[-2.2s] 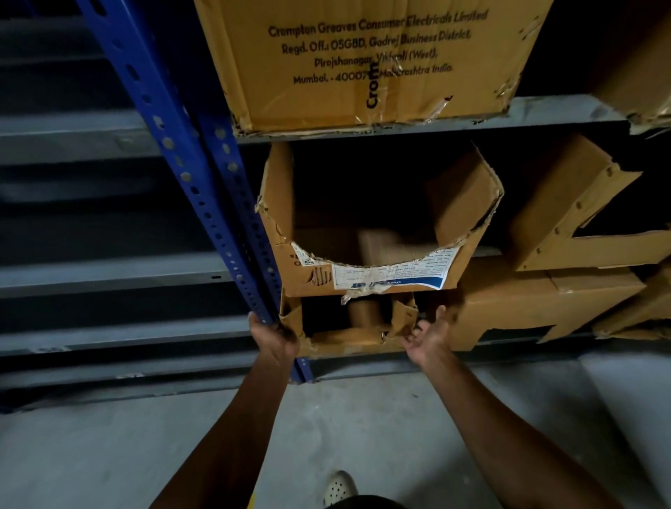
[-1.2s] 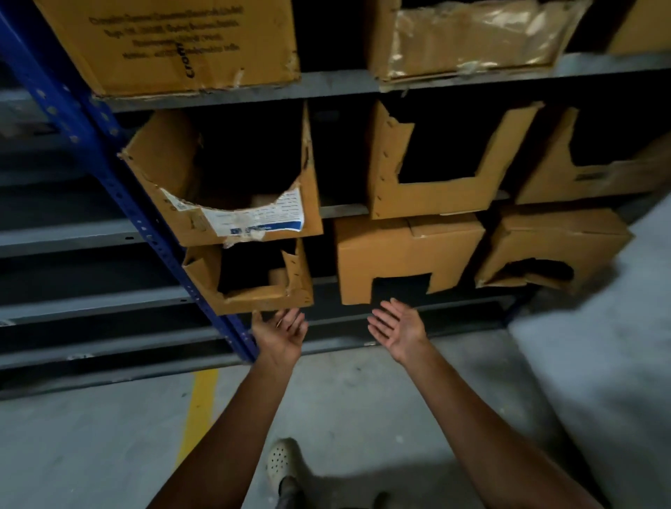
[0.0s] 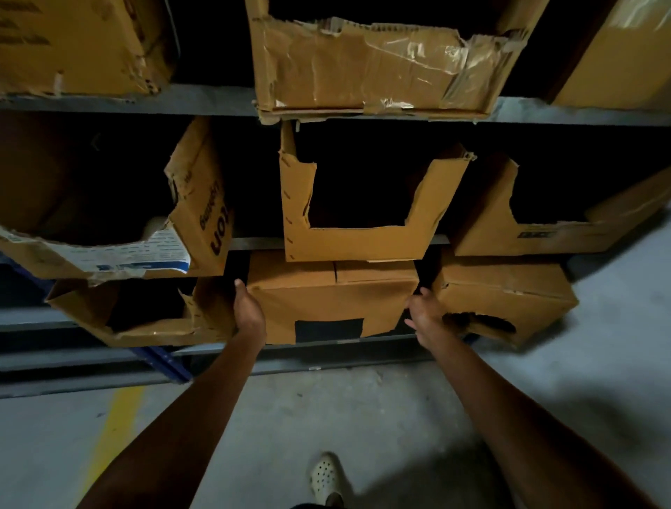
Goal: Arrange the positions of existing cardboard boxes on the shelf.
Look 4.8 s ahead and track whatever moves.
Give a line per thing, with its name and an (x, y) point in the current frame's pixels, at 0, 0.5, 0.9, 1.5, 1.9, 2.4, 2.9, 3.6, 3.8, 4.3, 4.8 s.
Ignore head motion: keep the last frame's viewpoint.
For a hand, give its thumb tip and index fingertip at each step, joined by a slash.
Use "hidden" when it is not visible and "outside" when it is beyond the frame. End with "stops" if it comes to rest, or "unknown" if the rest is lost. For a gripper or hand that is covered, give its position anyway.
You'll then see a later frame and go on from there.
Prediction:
wide cardboard box with rectangular cutout: (332, 297) (336, 296) (335, 328) (349, 434) (337, 494) outside outside outside outside outside outside
left hand: (243, 280)/(258, 285) (255, 290)/(263, 292) (248, 350)/(245, 348) (213, 506)/(213, 483) outside outside outside outside outside outside outside
right hand: (407, 299)/(408, 289) (397, 298)/(406, 284) (413, 357)/(420, 337) outside/(467, 484) outside outside outside outside outside outside outside

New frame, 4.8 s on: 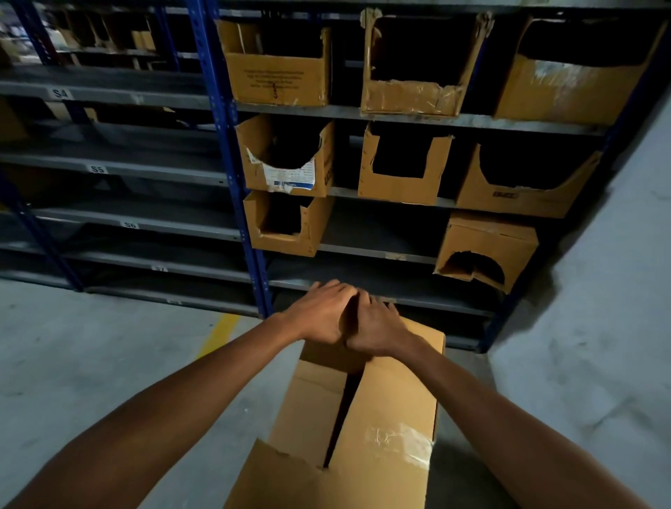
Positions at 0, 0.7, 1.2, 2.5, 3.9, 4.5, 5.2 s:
wide cardboard box with rectangular cutout: (346, 420) (350, 375) (381, 349) (389, 244) (386, 241) (393, 272) (381, 256)
left hand: (345, 333)/(358, 292) (301, 315)/(273, 286) (337, 295)/(278, 266) (363, 232)/(326, 202) (327, 229)/(327, 214) (323, 253)/(326, 254) (313, 250)/(318, 248)
right hand: (343, 341)/(354, 289) (381, 325)/(425, 314) (429, 313)/(475, 309) (426, 245)/(461, 250) (458, 242)/(453, 244) (458, 254)/(456, 252) (449, 256)/(443, 254)

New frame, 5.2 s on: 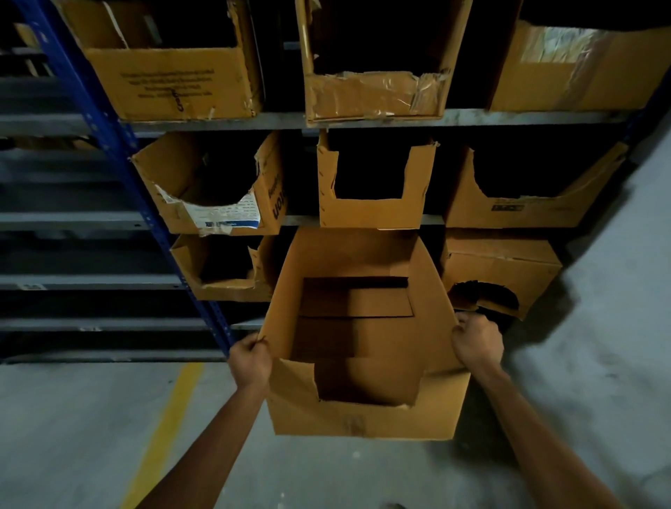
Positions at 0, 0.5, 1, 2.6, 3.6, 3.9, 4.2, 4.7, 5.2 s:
wide cardboard box with rectangular cutout: (362, 336) (361, 337) (360, 340) (374, 289) (358, 260) stops
left hand: (263, 341)/(269, 335) (264, 345)/(262, 334) (270, 347)/(273, 351) (298, 317)/(313, 310) (304, 258)/(319, 255) (311, 266)/(318, 264) (331, 275)/(343, 272) (413, 270)/(429, 274) (458, 263)/(464, 270)
right hand: (457, 325)/(447, 319) (462, 342)/(450, 326) (458, 354)/(460, 336) (455, 301)/(439, 302) (423, 249)/(406, 260) (417, 248)/(405, 260) (420, 259)/(413, 266) (523, 300)/(506, 295) (574, 292)/(558, 289)

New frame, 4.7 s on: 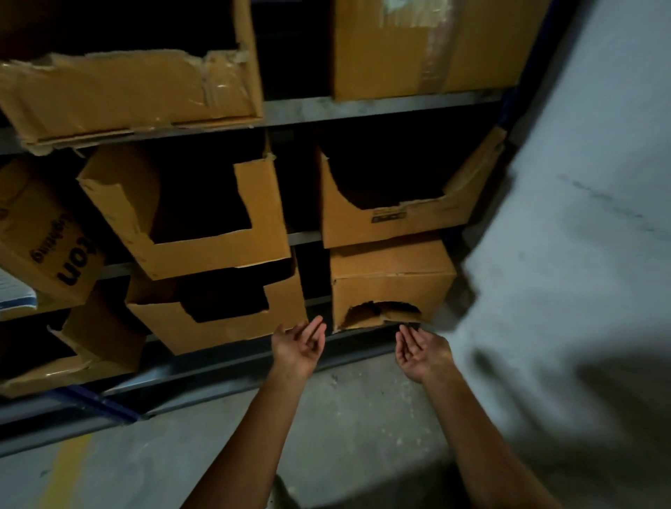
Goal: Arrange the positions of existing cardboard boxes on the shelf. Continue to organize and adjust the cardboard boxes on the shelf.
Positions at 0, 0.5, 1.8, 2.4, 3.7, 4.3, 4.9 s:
cardboard box with ragged arched cutout and flaps: (390, 283) (390, 283) (410, 303) (438, 383) outside outside outside
left hand: (290, 321)/(309, 324) (343, 302)/(354, 305) (350, 315)/(355, 318) (359, 438)/(378, 434) outside outside outside
right hand: (421, 337)/(404, 328) (473, 315)/(458, 312) (469, 304)/(475, 309) (523, 405)/(528, 393) outside outside outside

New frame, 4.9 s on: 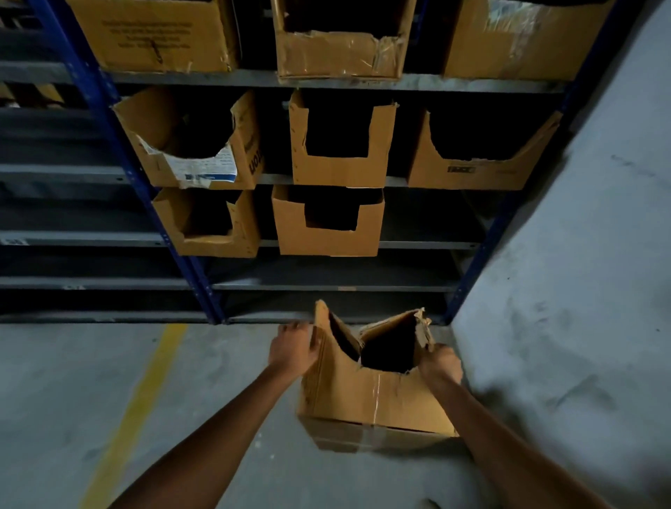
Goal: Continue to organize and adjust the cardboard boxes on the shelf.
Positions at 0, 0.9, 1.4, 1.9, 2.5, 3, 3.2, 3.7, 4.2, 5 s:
cardboard box with ragged arched cutout and flaps: (377, 378) (408, 372) (435, 344) (470, 291) (481, 269) (463, 263) (463, 258) (457, 247) (459, 242) (459, 232)
left hand: (320, 339)/(310, 328) (356, 328)/(357, 330) (421, 315)/(404, 296) (429, 288)/(426, 289) (449, 272)/(453, 271) (438, 273)/(427, 271) (450, 251)/(440, 261) (409, 239)/(423, 252) (403, 233)/(415, 250) (410, 211)/(428, 219)
right hand: (422, 346)/(425, 359) (466, 360)/(482, 357) (516, 363)/(511, 365) (558, 328)/(561, 330) (555, 289)/(556, 306) (523, 284)/(524, 298) (513, 286)/(510, 291) (512, 273)/(515, 267) (537, 241)/(514, 254) (529, 215)/(508, 226)

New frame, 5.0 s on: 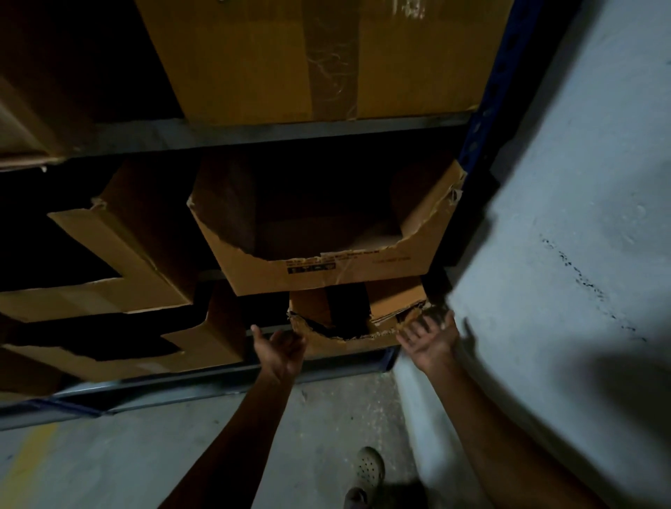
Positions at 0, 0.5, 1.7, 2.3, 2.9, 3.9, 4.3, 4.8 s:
left hand: (258, 323)/(289, 331) (243, 355)/(282, 352) unknown
right hand: (445, 309)/(420, 315) (446, 367)/(417, 362) unknown

